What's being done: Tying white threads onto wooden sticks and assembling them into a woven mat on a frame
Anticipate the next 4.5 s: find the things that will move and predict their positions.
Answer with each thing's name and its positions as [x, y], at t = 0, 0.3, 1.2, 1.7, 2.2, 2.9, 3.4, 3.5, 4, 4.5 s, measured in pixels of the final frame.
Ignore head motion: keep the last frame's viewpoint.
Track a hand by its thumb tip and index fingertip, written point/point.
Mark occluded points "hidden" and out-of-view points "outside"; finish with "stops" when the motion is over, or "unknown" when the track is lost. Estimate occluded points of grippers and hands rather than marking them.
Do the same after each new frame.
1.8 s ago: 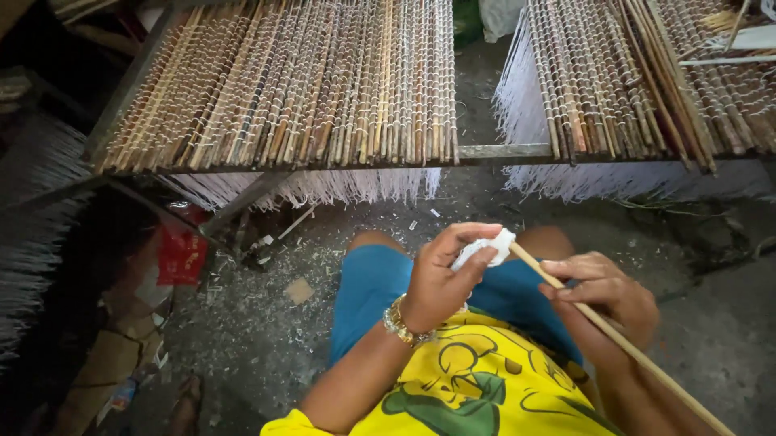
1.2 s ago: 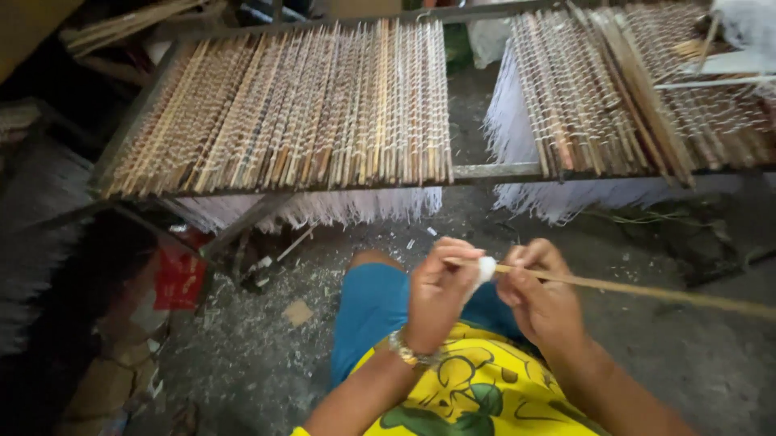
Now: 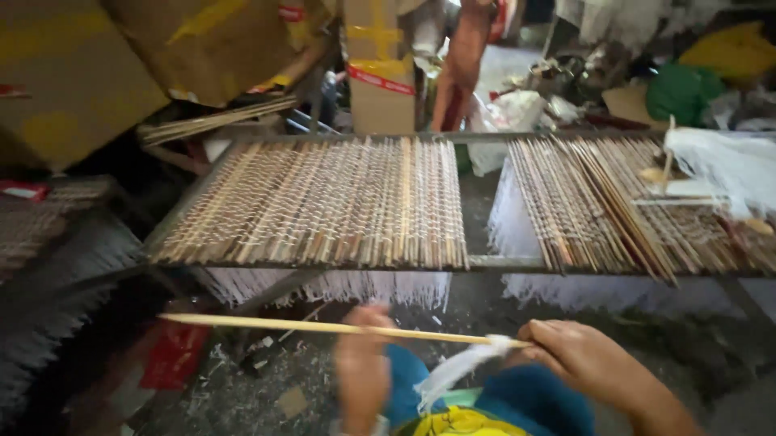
long pale wooden stick: [364, 331] [455, 331] [460, 320] [454, 322] [450, 326] [426, 314] [434, 327] [440, 327] [441, 325] [428, 323]
bunch of white threads: [458, 367] [441, 370] [459, 356] [460, 364] [470, 348] [473, 343] [468, 343] [457, 360] [462, 346] [473, 353]
left hand: [383, 330]/[386, 312] [401, 328]/[417, 314] [448, 334]/[452, 332] [433, 328]/[434, 339] [465, 342]/[467, 343] [461, 346]/[467, 344] [477, 352]/[474, 346] [440, 334]/[454, 342] [453, 342]/[458, 344] [475, 350]/[473, 345]
right hand: [520, 353]/[524, 350] [482, 339]/[477, 333] [483, 331]/[470, 312] [474, 333]/[482, 331] [478, 334]/[479, 335] [485, 330]/[482, 330] [472, 340]/[472, 330] [478, 344]/[480, 333] [472, 337]/[474, 326] [478, 339]/[476, 333]

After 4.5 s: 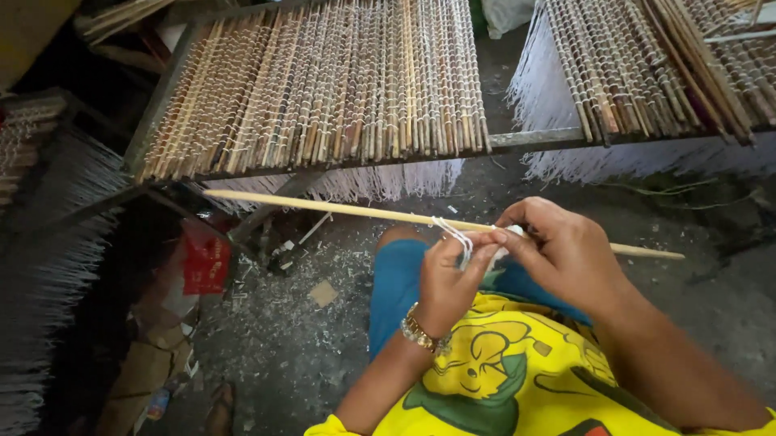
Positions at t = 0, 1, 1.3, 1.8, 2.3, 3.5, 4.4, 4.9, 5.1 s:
long pale wooden stick: [445, 223] [479, 218] [477, 218] [476, 218] [488, 213] [500, 108] [414, 192] [405, 196] [413, 195]
bunch of white threads: [497, 249] [486, 259] [484, 273] [491, 272] [468, 253] [551, 195] [496, 242] [492, 239] [494, 259]
left hand: [498, 246]/[496, 241] [451, 229]/[457, 230] [429, 223]/[445, 221] [446, 221]/[463, 236] [340, 215]/[349, 221] [441, 228]/[445, 216] [478, 223]/[476, 214] [502, 238]/[498, 234] [449, 219]/[457, 218]
right hand: [503, 236]/[501, 228] [520, 232]/[495, 213] [526, 230]/[491, 213] [520, 232]/[496, 215] [532, 224]/[528, 211] [595, 116]/[592, 111] [539, 212]/[516, 201] [506, 222]/[524, 217] [518, 220]/[531, 216]

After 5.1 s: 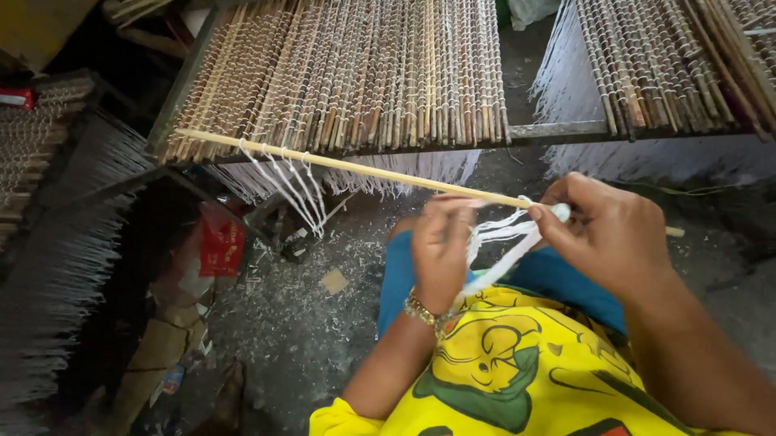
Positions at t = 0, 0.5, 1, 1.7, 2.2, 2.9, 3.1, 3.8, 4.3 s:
long pale wooden stick: [429, 184] [417, 184] [431, 189] [409, 188] [432, 190] [404, 185] [423, 192] [471, 97] [403, 186]
bunch of white threads: [509, 252] [511, 236] [500, 245] [507, 231] [499, 246] [496, 237] [485, 244] [559, 188] [504, 239]
left hand: [465, 209]/[474, 208] [489, 217]/[493, 214] [443, 206]/[452, 203] [496, 219]/[503, 220] [417, 203]/[428, 205] [433, 200]/[452, 223] [387, 194]/[400, 211] [358, 235]/[379, 252] [490, 201]/[509, 192]
right hand: [537, 213]/[551, 209] [533, 203]/[540, 212] [521, 212]/[543, 208] [533, 213]/[529, 202] [538, 210]/[541, 203] [520, 212]/[518, 204] [518, 215]/[516, 206] [608, 139]/[608, 133] [546, 215]/[532, 197]

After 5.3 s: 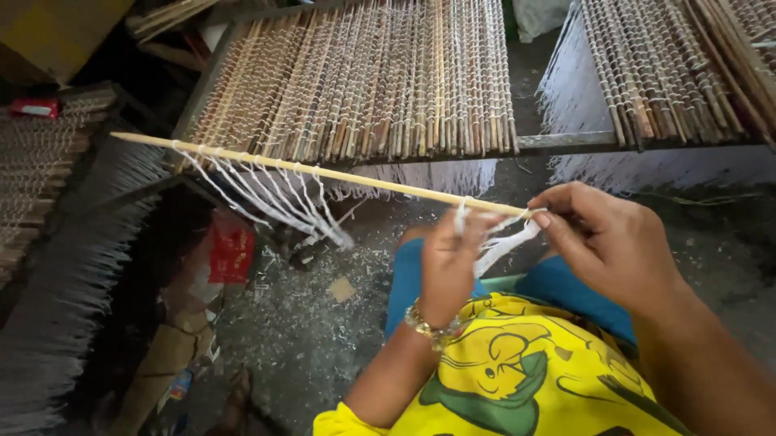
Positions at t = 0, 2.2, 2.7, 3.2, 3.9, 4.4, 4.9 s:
long pale wooden stick: [376, 184] [446, 156] [460, 139] [412, 197] [350, 185] [350, 186] [340, 165]
bunch of white threads: [504, 246] [559, 236] [589, 224] [540, 263] [526, 261] [541, 243] [543, 246]
left hand: [482, 219]/[498, 216] [363, 215]/[386, 242] [483, 217]/[493, 191] [420, 203]/[429, 191] [521, 227]/[534, 220] [532, 237]/[536, 241] [539, 246]/[534, 234]
right hand: [542, 218]/[535, 211] [600, 172]/[602, 166] [629, 160]/[633, 156] [605, 219]/[589, 208] [567, 226]/[559, 215] [571, 223]/[551, 218] [565, 222]/[548, 212]

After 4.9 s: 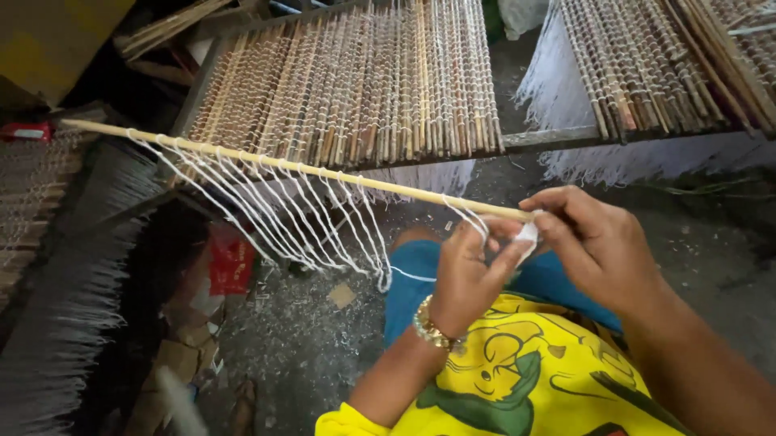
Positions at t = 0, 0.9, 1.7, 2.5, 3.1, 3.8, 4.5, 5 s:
long pale wooden stick: [321, 173] [326, 174] [321, 186] [340, 190] [329, 188] [347, 180] [348, 141] [324, 169]
bunch of white threads: [524, 242] [514, 258] [512, 257] [517, 254] [512, 267] [488, 256] [530, 221] [521, 234]
left hand: [521, 243]/[515, 231] [499, 228]/[499, 222] [483, 225]/[493, 217] [459, 230]/[468, 233] [427, 216]/[438, 207] [388, 204]/[392, 219] [506, 223]/[511, 204] [533, 234]/[530, 221]
right hand: [543, 218]/[527, 209] [527, 231]/[542, 213] [530, 221]/[555, 220] [543, 221]/[549, 208] [554, 227]/[525, 206] [529, 218]/[524, 206] [566, 175]/[538, 164] [543, 206]/[521, 195]

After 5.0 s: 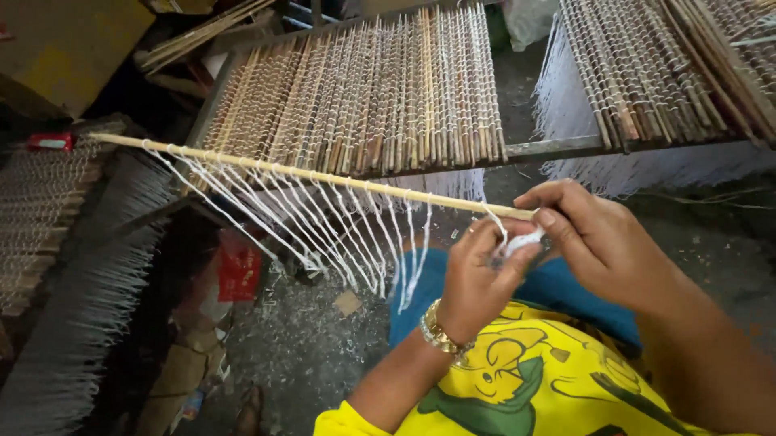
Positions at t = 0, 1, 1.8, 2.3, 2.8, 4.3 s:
long pale wooden stick: [330, 179] [323, 186] [317, 187] [320, 180] [331, 177] [316, 198]
bunch of white threads: [521, 243] [517, 253] [508, 246] [514, 250] [510, 261] [495, 230]
left hand: [534, 244]/[531, 231] [482, 224]/[489, 207] [494, 231]/[510, 229] [519, 247]/[523, 242] [494, 235]/[502, 212] [507, 238]/[506, 208]
right hand: [543, 215]/[521, 205] [536, 232]/[524, 211] [547, 229]/[528, 213] [546, 233]/[530, 208] [543, 233]/[529, 205] [527, 232]/[520, 208]

